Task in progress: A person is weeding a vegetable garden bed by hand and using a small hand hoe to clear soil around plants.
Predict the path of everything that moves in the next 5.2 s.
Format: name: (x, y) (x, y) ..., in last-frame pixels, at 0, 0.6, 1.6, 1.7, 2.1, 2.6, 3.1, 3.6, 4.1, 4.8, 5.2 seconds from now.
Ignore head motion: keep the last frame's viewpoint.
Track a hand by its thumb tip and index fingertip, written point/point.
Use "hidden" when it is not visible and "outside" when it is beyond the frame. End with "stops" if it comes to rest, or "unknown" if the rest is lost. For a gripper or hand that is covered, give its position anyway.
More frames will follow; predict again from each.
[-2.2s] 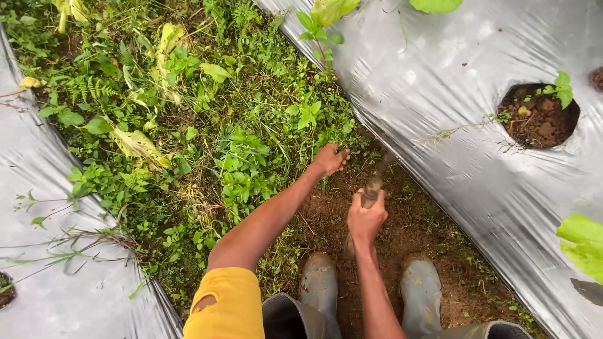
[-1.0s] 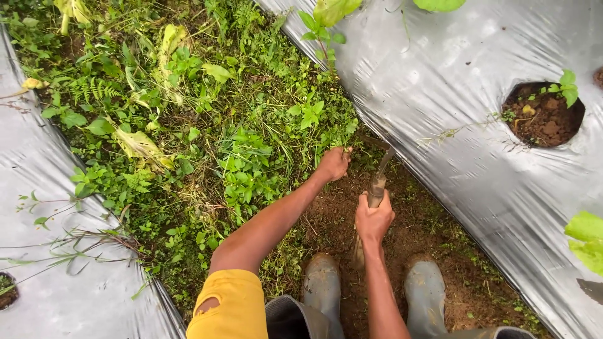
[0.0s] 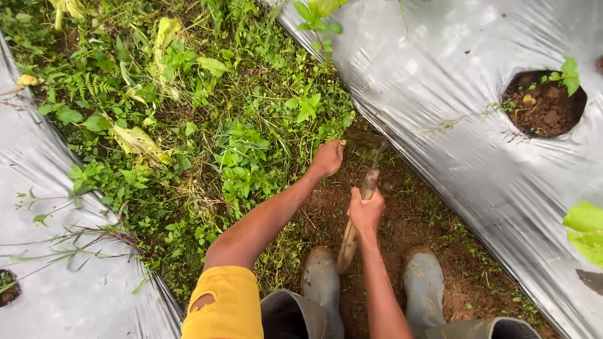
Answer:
small hand hoe with wooden handle: (370, 182) (392, 188) (390, 189) (377, 187) (387, 188) (388, 181) (368, 179) (379, 180) (376, 182) (361, 186) (384, 180)
left hand: (342, 149)/(340, 160) (374, 153)/(348, 155) (360, 141)/(359, 152) (358, 142)/(357, 154) (342, 148)/(336, 154) (336, 139)/(354, 119) (336, 150)/(339, 151) (339, 146)/(337, 143) (342, 147)/(338, 144) (335, 153)/(334, 146) (330, 178)/(329, 174)
right hand: (360, 192)/(359, 194) (371, 191)/(371, 194) (372, 192)/(372, 193) (366, 195)/(366, 197) (370, 192)/(369, 197) (371, 189)/(370, 193) (354, 186)/(353, 192) (360, 188)/(361, 188) (362, 189)/(363, 195) (352, 198)/(354, 198) (368, 188)/(369, 191)

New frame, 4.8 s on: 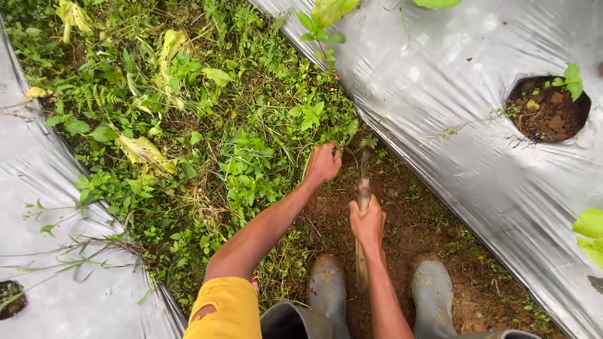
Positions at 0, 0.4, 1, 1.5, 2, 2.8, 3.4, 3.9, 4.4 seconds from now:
small hand hoe with wooden handle: (364, 191) (387, 185) (405, 197) (414, 201) (417, 203) (419, 201) (421, 198) (391, 190) (377, 177)
left hand: (337, 158)/(337, 151) (333, 184)/(332, 179) (386, 157)/(372, 173) (382, 157)/(383, 167) (376, 169)/(369, 182) (383, 173)/(384, 165) (365, 177)/(367, 177) (314, 196)/(313, 192) (339, 139)/(338, 131)
right hand: (356, 204)/(357, 203) (371, 193)/(373, 196) (391, 206)/(390, 212) (398, 209)/(397, 214) (400, 210)/(399, 216) (402, 208)/(401, 214) (403, 206)/(402, 211) (378, 200)/(379, 205) (360, 185)/(359, 191)

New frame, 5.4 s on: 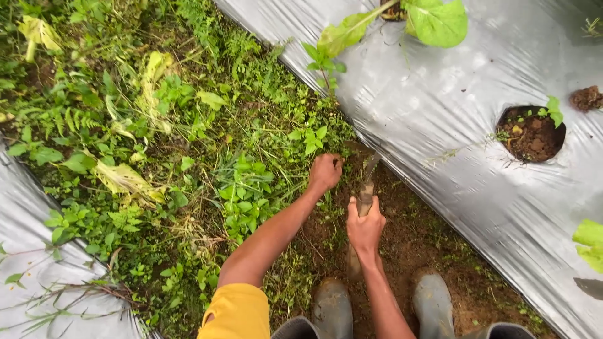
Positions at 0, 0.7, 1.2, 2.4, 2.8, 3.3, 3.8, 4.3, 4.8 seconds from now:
small hand hoe with wooden handle: (366, 195) (364, 194) (360, 194) (354, 207) (356, 215) (355, 228) (362, 230) (347, 219) (342, 224)
left hand: (340, 170)/(343, 174) (341, 170)/(338, 165) (332, 177)/(323, 170) (330, 186)/(323, 188) (330, 194)/(324, 195) (328, 194)/(323, 197) (325, 196)/(320, 195) (321, 198)/(317, 194) (320, 201)/(316, 201)
right hand: (354, 201)/(355, 206) (353, 202)/(354, 207) (346, 202)/(347, 205) (338, 211)/(337, 216) (339, 214)/(339, 218) (340, 221)/(341, 227) (343, 220)/(343, 226) (334, 215)/(334, 219) (325, 223)/(326, 229)

